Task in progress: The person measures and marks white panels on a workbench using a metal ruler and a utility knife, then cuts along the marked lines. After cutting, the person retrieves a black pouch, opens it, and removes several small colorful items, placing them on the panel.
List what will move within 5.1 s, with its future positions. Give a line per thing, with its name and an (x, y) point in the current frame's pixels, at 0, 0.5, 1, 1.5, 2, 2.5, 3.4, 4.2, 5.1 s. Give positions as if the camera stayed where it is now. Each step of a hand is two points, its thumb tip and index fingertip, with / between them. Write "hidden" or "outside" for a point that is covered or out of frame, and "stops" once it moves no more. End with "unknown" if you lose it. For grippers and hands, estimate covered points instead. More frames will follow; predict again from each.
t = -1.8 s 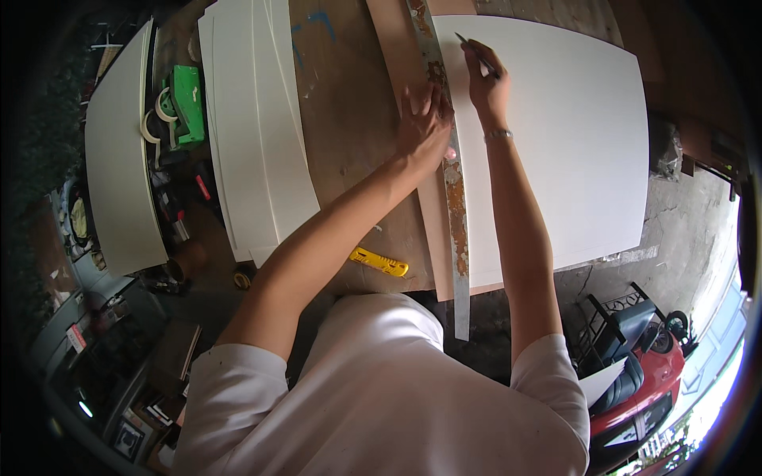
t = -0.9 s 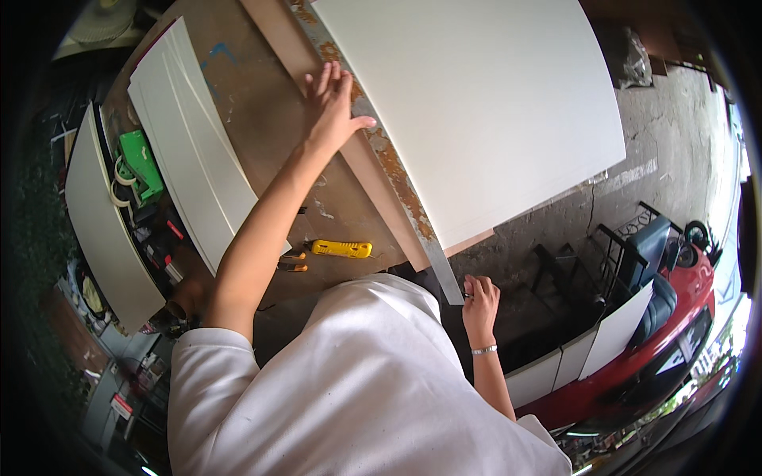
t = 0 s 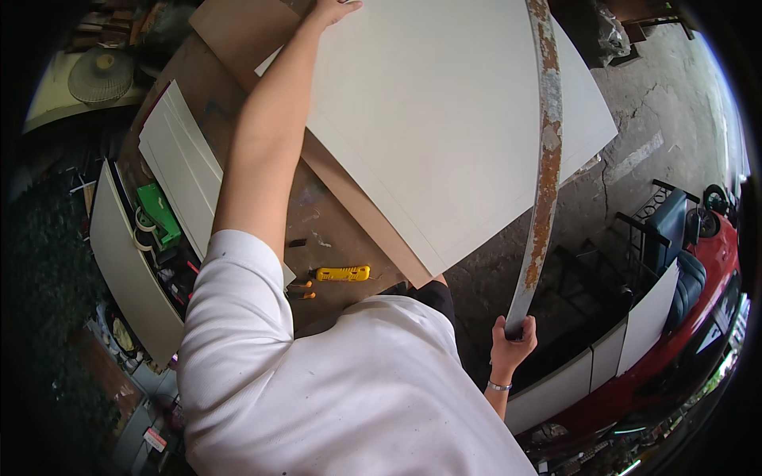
long rusty metal ruler: (551, 107) (541, 67) (352, 112) (338, 130) (338, 130) (341, 132) (348, 140) (346, 134) (354, 142)
large white marked panel: (441, 101) (386, 81) (437, 86) stops
ballpoint pen: hidden hidden hidden (481, 286) hidden hidden hidden (339, 58) (431, 230)
left hand: outside/(342, 4) (236, 99)/(242, 106) (367, 174)/(362, 173) (307, 118)/(310, 97) (294, 85)/(309, 81) (296, 89)/(303, 88) (305, 88)/(298, 88) (342, 139)/(309, 91) (343, 138)/(309, 88)
right hand: (501, 319)/(517, 331) (519, 291)/(536, 303) (449, 279)/(464, 280) (437, 271)/(457, 267) (423, 260)/(433, 239) (424, 264)/(434, 243) (425, 265)/(435, 245) (332, 61)/(333, 54) (436, 240)/(427, 230)

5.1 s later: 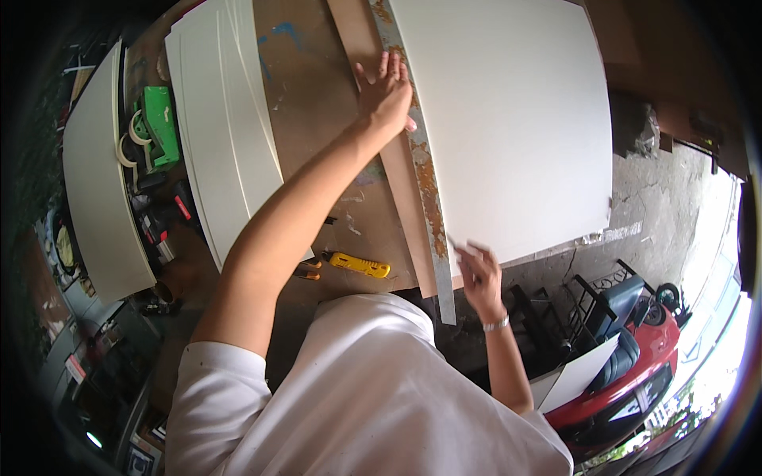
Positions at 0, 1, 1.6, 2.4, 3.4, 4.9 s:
long rusty metal ruler: (418, 137) (576, 248) (532, 404) (473, 415) hidden hidden
large white marked panel: (512, 129) (512, 129) (512, 129) (512, 129) (517, 129) (518, 179)
left hand: (408, 128)/(399, 63) (407, 267)/(402, 251) (463, 253)/(463, 242) (491, 309)/(487, 302) (529, 209)/(529, 221) (410, 280)/(385, 263)
right hand: (461, 262)/(458, 250) (498, 330)/(506, 331) (447, 398)/(442, 401) (415, 412)/(407, 420) (611, 282)/(604, 283) (628, 173)/(628, 161)

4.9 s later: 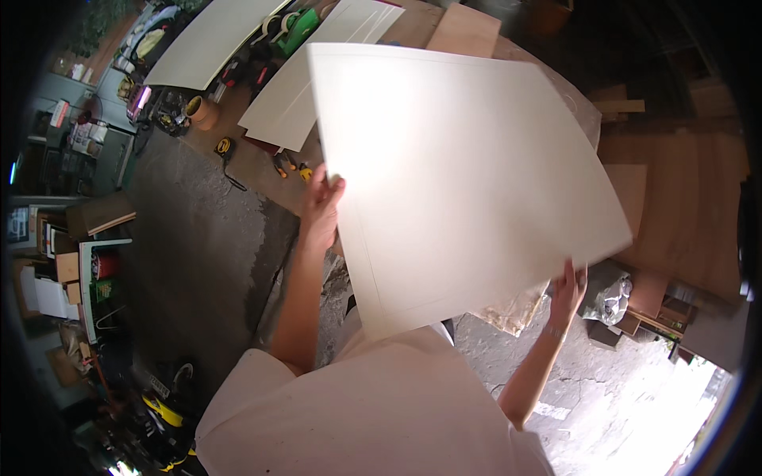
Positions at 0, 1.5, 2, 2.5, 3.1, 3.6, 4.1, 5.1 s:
large white marked panel: (458, 178) (438, 179) stops
ballpoint pen: hidden (328, 168) (328, 168) (328, 168) (340, 172) (309, 141) (325, 168) hidden
black pen cap: (322, 144) (322, 144) (322, 144) (326, 145) (320, 142) (301, 166) (319, 190) hidden
left hand: (345, 177)/(341, 162) (290, 304)/(292, 305) (304, 296)/(306, 296) (320, 147)/(320, 141) (313, 151)/(315, 149) (292, 169)/(298, 169) (310, 188)/(315, 202) (192, 264)/(203, 262)
right hand: (567, 260)/(572, 252) (332, 121)/(340, 115) unknown

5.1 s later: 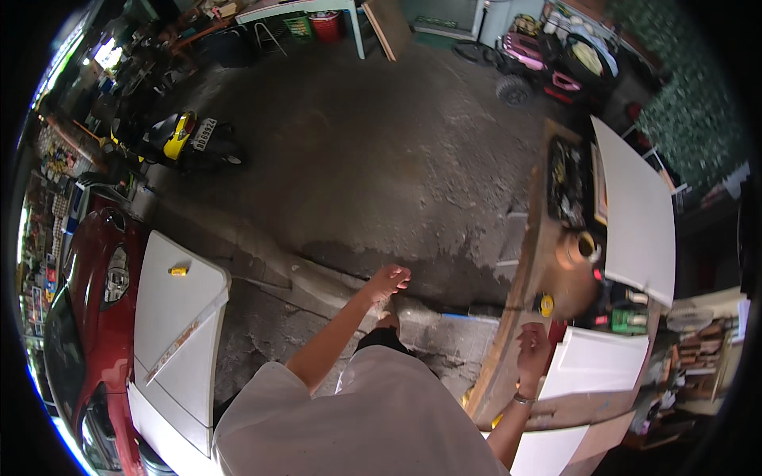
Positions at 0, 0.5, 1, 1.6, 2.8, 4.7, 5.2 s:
black DNC bag with red contents: hidden hidden hidden hidden outside outside (309, 27)
left hand: (408, 270)/(409, 274) (335, 199)/(340, 207) (317, 183)/(319, 186) (281, 111)/(284, 115) (256, 50)/(257, 53) outside/(288, 2) outside
right hand: (527, 331)/(524, 330) (440, 330)/(444, 339) (434, 148)/(439, 153) (371, 98)/(377, 102) outside outside (298, 17)/(300, 17)

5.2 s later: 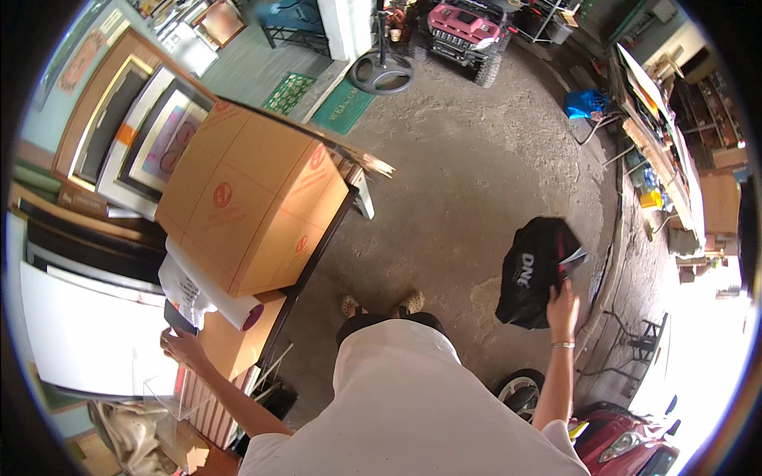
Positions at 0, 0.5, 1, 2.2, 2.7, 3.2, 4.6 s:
black DNC bag with red contents: (538, 271) (474, 339) (488, 334) (569, 309) (641, 274) (694, 262) (687, 202)
black smartphone: (180, 318) (172, 322) (102, 287) (638, 201) (651, 179) (652, 152) (672, 158)
left hand: (173, 326)/(166, 331) (177, 317)/(179, 331) (109, 301)/(116, 288) (649, 201)/(645, 209) (656, 181)/(655, 184) (656, 155)/(653, 150) (698, 228)/(699, 223)
right hand: (554, 288)/(564, 281) (489, 352)/(499, 346) (503, 349)/(511, 345) (578, 304)/(576, 311) (654, 274)/(654, 282) (707, 267)/(704, 272) (695, 232)/(694, 230)

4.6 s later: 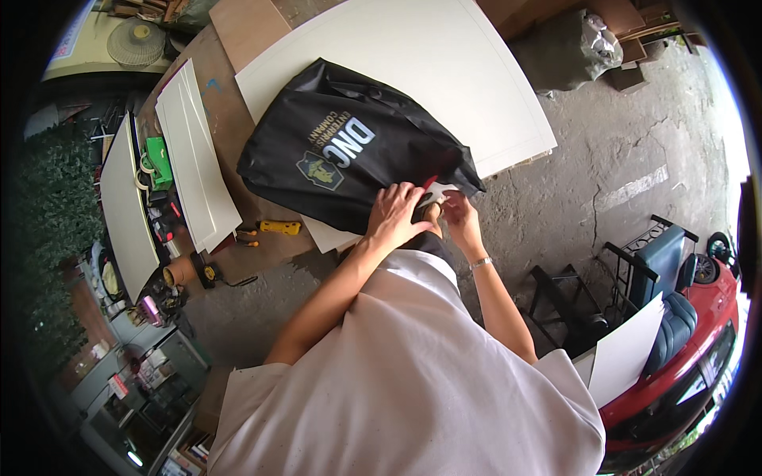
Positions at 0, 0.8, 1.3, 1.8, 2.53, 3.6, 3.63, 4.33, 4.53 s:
black DNC bag with red contents: (355, 145) (359, 152) (330, 91) (246, 114) (243, 107) (232, 103) (231, 104) (229, 120) (233, 116)
left hand: (425, 217)/(421, 192) (386, 219)/(380, 220) (255, 151)/(250, 169) (205, 156)/(193, 141) (230, 154)/(214, 150) (246, 144)/(241, 145) (246, 143)/(240, 145) (235, 147)/(220, 144) (238, 145)/(222, 142)
right hand: (445, 205)/(444, 193) (421, 203)/(421, 208) (369, 146)/(365, 126) (267, 155)/(246, 131) (258, 152)/(240, 138) (255, 136)/(249, 125) (253, 137)/(248, 125) (255, 128)/(239, 119) (263, 126)/(253, 114)

